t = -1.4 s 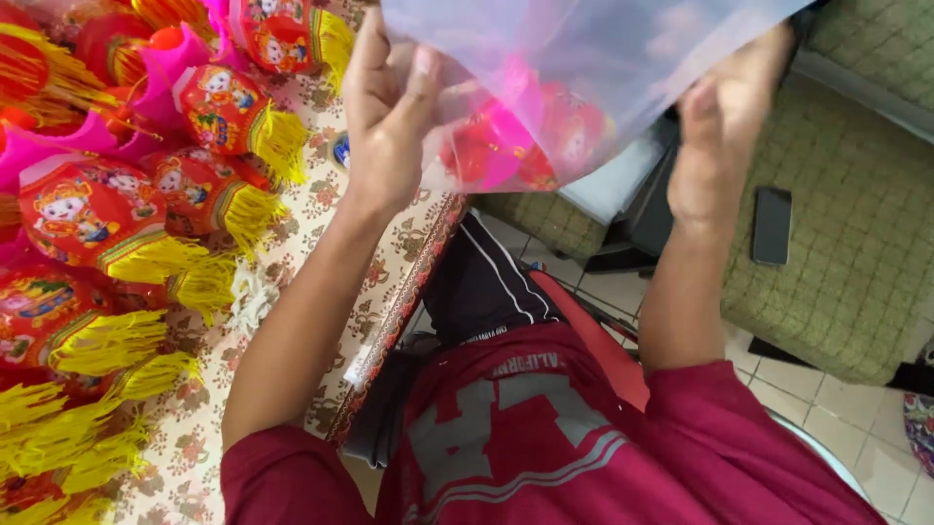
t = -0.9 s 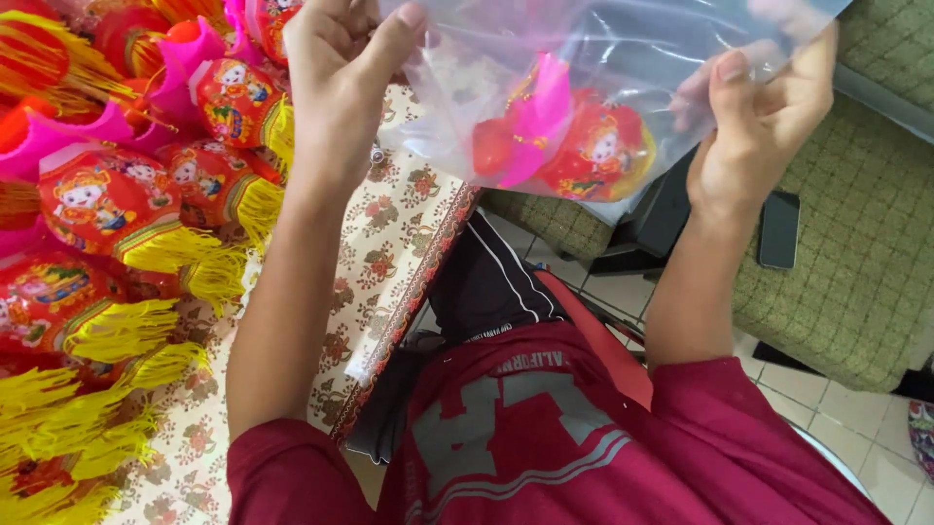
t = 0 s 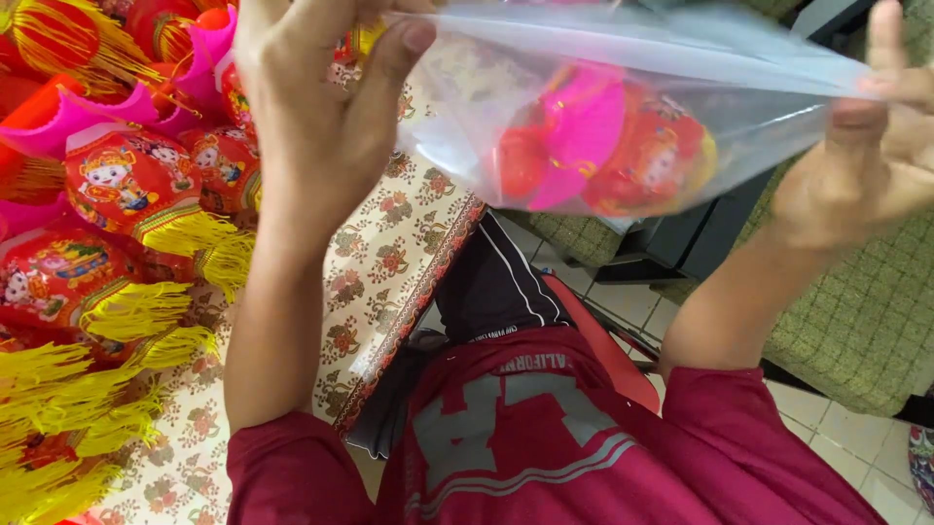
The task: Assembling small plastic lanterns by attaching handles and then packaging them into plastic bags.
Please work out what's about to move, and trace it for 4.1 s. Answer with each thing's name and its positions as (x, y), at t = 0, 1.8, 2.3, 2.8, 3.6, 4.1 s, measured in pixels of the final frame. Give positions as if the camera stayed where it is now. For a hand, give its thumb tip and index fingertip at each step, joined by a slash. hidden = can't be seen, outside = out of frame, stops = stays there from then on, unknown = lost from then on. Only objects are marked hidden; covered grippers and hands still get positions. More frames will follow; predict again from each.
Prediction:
clear plastic bag: (613, 105) hidden outside stops
red lantern with pink top: (606, 143) hidden outside stops
red lantern with pink top: (301, 4) (301, 4) (301, 4) (301, 4) outside outside

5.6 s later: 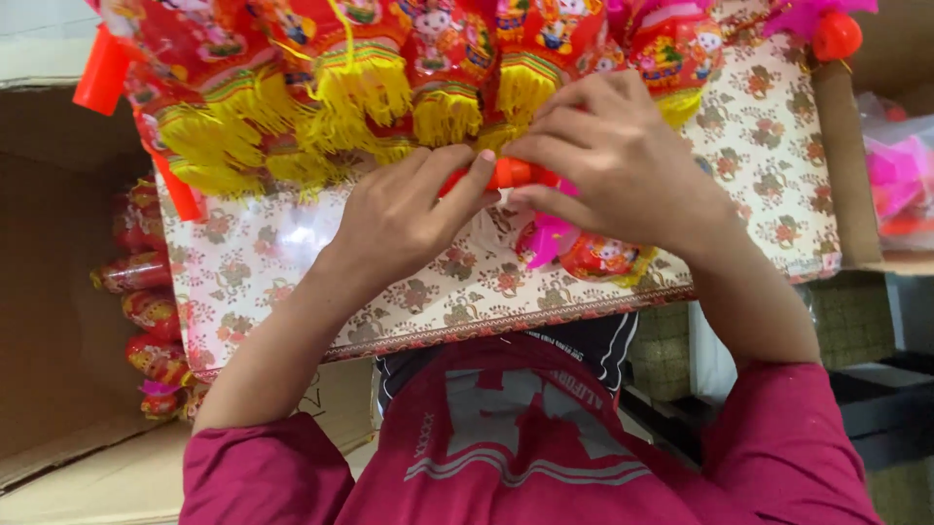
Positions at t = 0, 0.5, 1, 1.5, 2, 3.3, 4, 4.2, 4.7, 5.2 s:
orange handle tube: (464, 178) (487, 194) (470, 191) (465, 193) (463, 188) (446, 178) (454, 178) (481, 195) (508, 224) (522, 238)
orange handle cap: (520, 174) (525, 202) (531, 202) (528, 200) (527, 199) (555, 152) (471, 150) (450, 150) stops
blue and white battery: (688, 183) (688, 183) (688, 183) (688, 183) (688, 183) (688, 183) (688, 183) (688, 183) (701, 142) (583, 249)
left hand: (504, 190)/(487, 162) (499, 191)/(486, 176) (499, 189)/(486, 181) (513, 208)/(482, 177) (507, 200)/(486, 163) (444, 187)/(478, 161) (459, 189)/(479, 141) (491, 203)/(507, 157) (529, 254)/(537, 199) (530, 251)/(549, 209)
right hand: (506, 197)/(518, 149) (496, 213)/(521, 182) (510, 205)/(522, 174) (517, 196)/(519, 172) (512, 189)/(517, 170) (535, 156)/(552, 137) (639, 157)/(622, 152) (672, 194)/(687, 161) (701, 162)/(712, 151) (597, 272)/(634, 256)

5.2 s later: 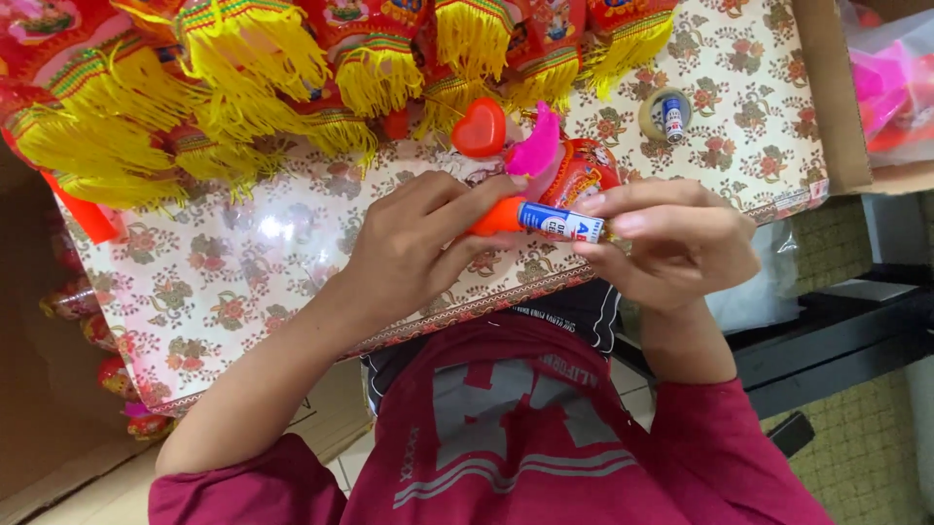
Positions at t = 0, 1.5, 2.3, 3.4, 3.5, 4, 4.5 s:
orange handle tube: (489, 219) (500, 223) (301, 159) (343, 159) (355, 160) (381, 162) (407, 158)
orange handle cap: (394, 122) (394, 122) hidden hidden hidden hidden (453, 137)
blue and white battery: (673, 117) (668, 167) (304, 140) (338, 156) (350, 157) (381, 158) (422, 150)
left hand: (501, 231)/(515, 182) (513, 238)/(530, 194) (309, 165)/(330, 108) (377, 152)/(360, 130) (388, 153)/(366, 127) (412, 161)/(382, 143) (440, 176)/(419, 118)
right hand: (578, 248)/(619, 227) (669, 172)/(726, 166) (464, 111)/(450, 81) (466, 138)/(479, 143) (461, 141)/(470, 157) (444, 177)/(461, 152) (444, 154)/(437, 118)

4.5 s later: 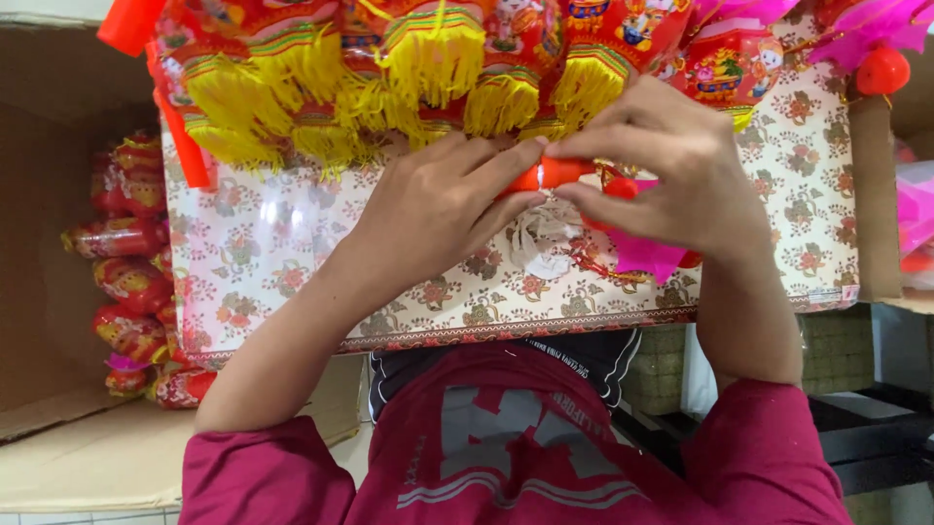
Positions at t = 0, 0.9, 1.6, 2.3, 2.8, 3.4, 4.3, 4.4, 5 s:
orange handle tube: (517, 179) (536, 199) (528, 194) (510, 181) (528, 187) (529, 182) (526, 180) (534, 177) (534, 179)
orange handle cap: (563, 171) (567, 196) (564, 192) (591, 177) (596, 177) (606, 181) (614, 171) (620, 168) (623, 165)
left hand: (541, 201)/(539, 148) (550, 216)/(540, 160) (516, 219)/(553, 146) (542, 198)/(567, 150) (548, 229)/(530, 158) (541, 200)/(520, 162) (554, 215)/(510, 160) (543, 211)/(520, 160) (550, 211)/(528, 148)
right hand: (552, 183)/(556, 152) (548, 205)/(551, 179) (551, 204)/(555, 173) (573, 191)/(576, 160) (588, 187)/(579, 155) (600, 190)/(590, 161) (609, 184)/(601, 147) (613, 183)/(603, 144) (619, 175)/(606, 140)

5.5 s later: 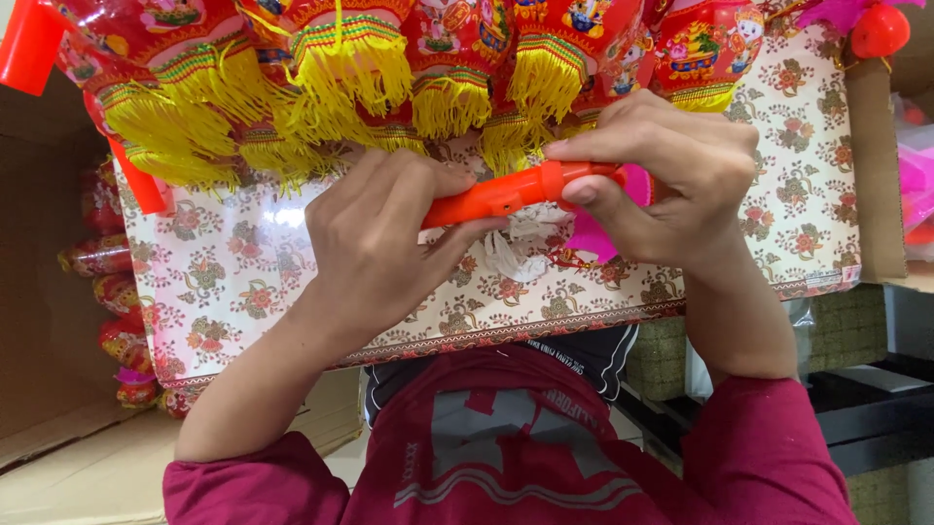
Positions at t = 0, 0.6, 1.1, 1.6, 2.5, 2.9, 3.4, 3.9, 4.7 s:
red lantern with pink top: (620, 211) (620, 211) (620, 211) (620, 211) (642, 222) (630, 220) (653, 210) (672, 198) (672, 198)
orange handle tube: (482, 201) (487, 204) (486, 204) (482, 184) (500, 195) (492, 198) (490, 191) (478, 210) (480, 211)
orange handle cap: (575, 178) (573, 185) (561, 187) (570, 153) (559, 158) (550, 165) (542, 169) (536, 204) (514, 208)
left hand: (511, 218)/(458, 191) (503, 206)/(459, 193) (498, 221)/(474, 189) (493, 204)/(480, 164) (493, 213)/(517, 189) (491, 215)/(501, 205) (513, 227)/(490, 171) (513, 205)/(502, 191) (488, 219)/(476, 193)
right hand: (566, 190)/(556, 153) (565, 198)/(561, 158) (549, 205)/(551, 163) (643, 222)/(671, 69) (709, 232)/(729, 155) (700, 231)/(727, 163) (665, 220)/(723, 155) (635, 219)/(667, 158) (485, 194)/(515, 179)

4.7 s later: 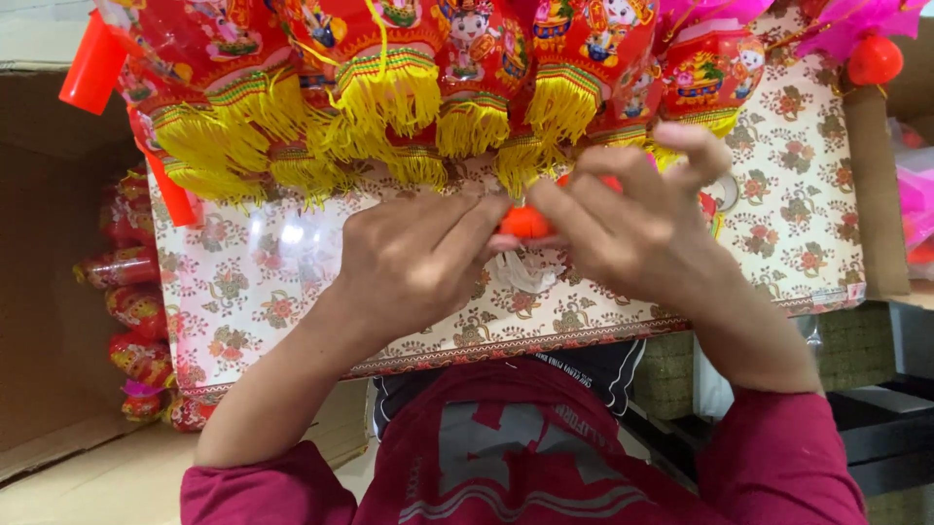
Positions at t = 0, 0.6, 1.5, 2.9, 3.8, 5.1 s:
orange handle tube: (508, 223) (505, 220) (519, 216) (504, 209) (544, 286) (502, 224)
orange handle cap: (537, 222) (544, 223) (553, 212) (569, 173) (494, 169) (494, 169)
blue and white battery: hidden hidden hidden (521, 195) (773, 226) (732, 199)
left hand: (516, 231)/(503, 207) (516, 197)/(514, 204) (522, 225)/(519, 198) (513, 230)/(517, 198) (556, 292)/(560, 283) (546, 248)/(553, 259)
right hand: (510, 209)/(538, 195) (533, 242)/(552, 204) (544, 203)/(554, 194) (526, 220)/(539, 203) (767, 230)/(789, 222) (569, 290)/(553, 259)

